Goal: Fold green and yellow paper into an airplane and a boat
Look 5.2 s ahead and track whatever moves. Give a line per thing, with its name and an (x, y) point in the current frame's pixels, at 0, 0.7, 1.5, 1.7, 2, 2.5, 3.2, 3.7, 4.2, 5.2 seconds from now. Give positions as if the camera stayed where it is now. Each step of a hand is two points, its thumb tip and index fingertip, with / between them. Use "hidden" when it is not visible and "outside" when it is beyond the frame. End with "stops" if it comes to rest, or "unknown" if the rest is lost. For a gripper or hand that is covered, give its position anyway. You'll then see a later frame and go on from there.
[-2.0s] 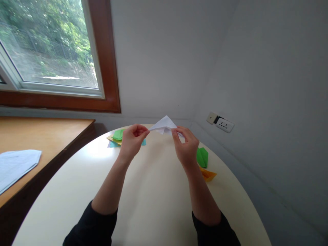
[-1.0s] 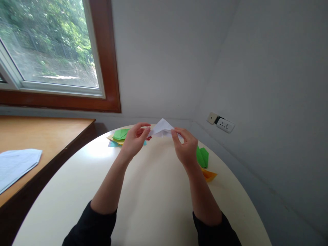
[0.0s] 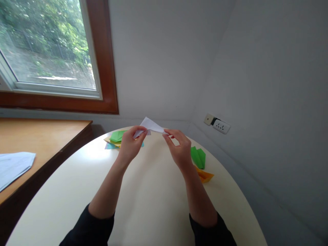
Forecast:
white folded paper: (150, 126) (151, 126) (151, 125) (151, 125) (152, 127) (156, 130) (156, 131) (157, 130) (155, 130) (159, 131)
left hand: (147, 132)/(147, 132) (146, 132)/(147, 132) (147, 132)/(147, 132) (148, 132)/(148, 132) (149, 131)/(149, 131) (147, 134)/(150, 127) (154, 134)/(153, 126) (150, 134)/(153, 125) (148, 131)/(147, 121) (151, 134)/(151, 123)
right hand: (165, 135)/(163, 131) (166, 135)/(162, 133) (167, 135)/(166, 133) (167, 135)/(167, 134) (169, 134)/(169, 131) (169, 136)/(167, 133) (163, 137)/(161, 132) (156, 141)/(151, 137) (152, 143)/(148, 139) (177, 131)/(177, 124)

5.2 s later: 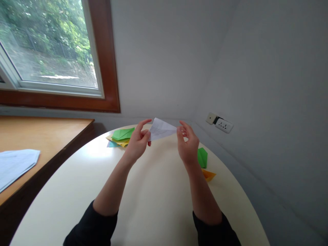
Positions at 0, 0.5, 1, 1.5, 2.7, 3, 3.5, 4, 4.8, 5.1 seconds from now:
white folded paper: (160, 129) (164, 128) (167, 127) (162, 128) (158, 140) (157, 140) (157, 141) (158, 142) (159, 146) (159, 147)
left hand: (152, 132)/(153, 121) (152, 128)/(147, 121) (154, 131)/(147, 122) (151, 133)/(151, 125) (157, 133)/(155, 133) (159, 136)/(156, 133) (158, 138)/(156, 135) (158, 136)/(157, 136) (152, 137)/(159, 137) (157, 140)/(159, 137)
right hand: (179, 129)/(178, 122) (179, 129)/(178, 126) (182, 129)/(180, 126) (176, 131)/(171, 129) (160, 138)/(156, 138) (158, 139)/(155, 140) (159, 139)/(156, 140) (158, 138)/(155, 141) (157, 141)/(157, 143) (157, 140)/(158, 143)

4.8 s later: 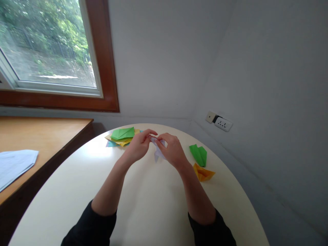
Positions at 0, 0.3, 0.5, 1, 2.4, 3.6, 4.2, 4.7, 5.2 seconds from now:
white folded paper: (157, 146) (157, 146) (156, 142) (151, 131) (155, 127) (158, 128) stops
left hand: (150, 136)/(157, 136) (155, 139)/(158, 136) (150, 136)/(154, 134) (140, 128)/(141, 124) (147, 129)/(144, 122) (152, 134)/(152, 126) (153, 137)/(154, 136) (151, 134)/(149, 134) (154, 136)/(151, 126)
right hand: (156, 140)/(155, 142) (155, 139)/(156, 143) (156, 139)/(156, 139) (157, 137)/(159, 126) (164, 131)/(161, 126) (162, 135)/(161, 135) (161, 135)/(159, 134) (165, 134)/(164, 126) (164, 137)/(158, 130)

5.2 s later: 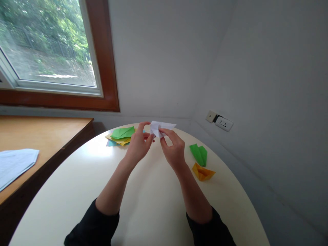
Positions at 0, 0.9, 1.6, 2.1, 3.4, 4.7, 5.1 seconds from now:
white folded paper: (159, 128) (160, 131) (156, 140) (154, 140) (160, 131) (162, 130) (161, 128)
left hand: (154, 135)/(152, 125) (155, 141)/(158, 129) (154, 139)/(156, 135) (152, 135)/(152, 131) (152, 135)/(153, 133) (152, 138)/(156, 131) (151, 136)/(155, 130)
right hand: (164, 136)/(158, 130) (161, 137)/(156, 138) (160, 137)/(155, 135) (160, 136)/(155, 134) (170, 135)/(165, 131) (175, 134)/(169, 129) (171, 134)/(167, 129)

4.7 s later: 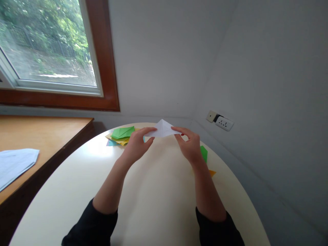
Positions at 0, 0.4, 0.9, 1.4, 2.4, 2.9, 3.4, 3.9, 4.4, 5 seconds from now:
left hand: (153, 138)/(157, 131) (152, 135)/(157, 129) (152, 130)/(153, 131) (151, 128)/(150, 132) (153, 136)/(153, 134) (154, 136)/(156, 131) (155, 132)/(157, 131) (154, 131)/(154, 133) (157, 135)/(155, 128) (157, 134)/(156, 124)
right hand: (177, 133)/(170, 129) (172, 134)/(168, 128) (174, 131)/(171, 129) (171, 130)/(171, 131) (172, 134)/(166, 129) (170, 135)/(163, 133) (168, 132)/(166, 132) (170, 130)/(168, 131) (169, 132)/(168, 125) (163, 134)/(160, 125)

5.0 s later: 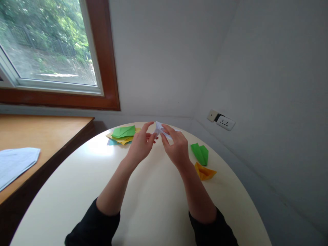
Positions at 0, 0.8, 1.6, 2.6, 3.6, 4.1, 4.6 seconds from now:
white folded paper: (160, 129) (159, 125) (159, 120) (162, 120) (157, 124) (157, 127) (153, 127)
left hand: (157, 133)/(156, 124) (154, 136)/(158, 121) (155, 134)/(159, 125) (153, 136)/(156, 117) (161, 139)/(161, 129) (163, 135)/(166, 128) (149, 125)/(160, 124)
right hand: (163, 134)/(160, 125) (165, 136)/(157, 125) (165, 136)/(158, 126) (173, 128)/(171, 126) (170, 129)/(166, 124) (167, 132)/(164, 123) (164, 133)/(160, 124)

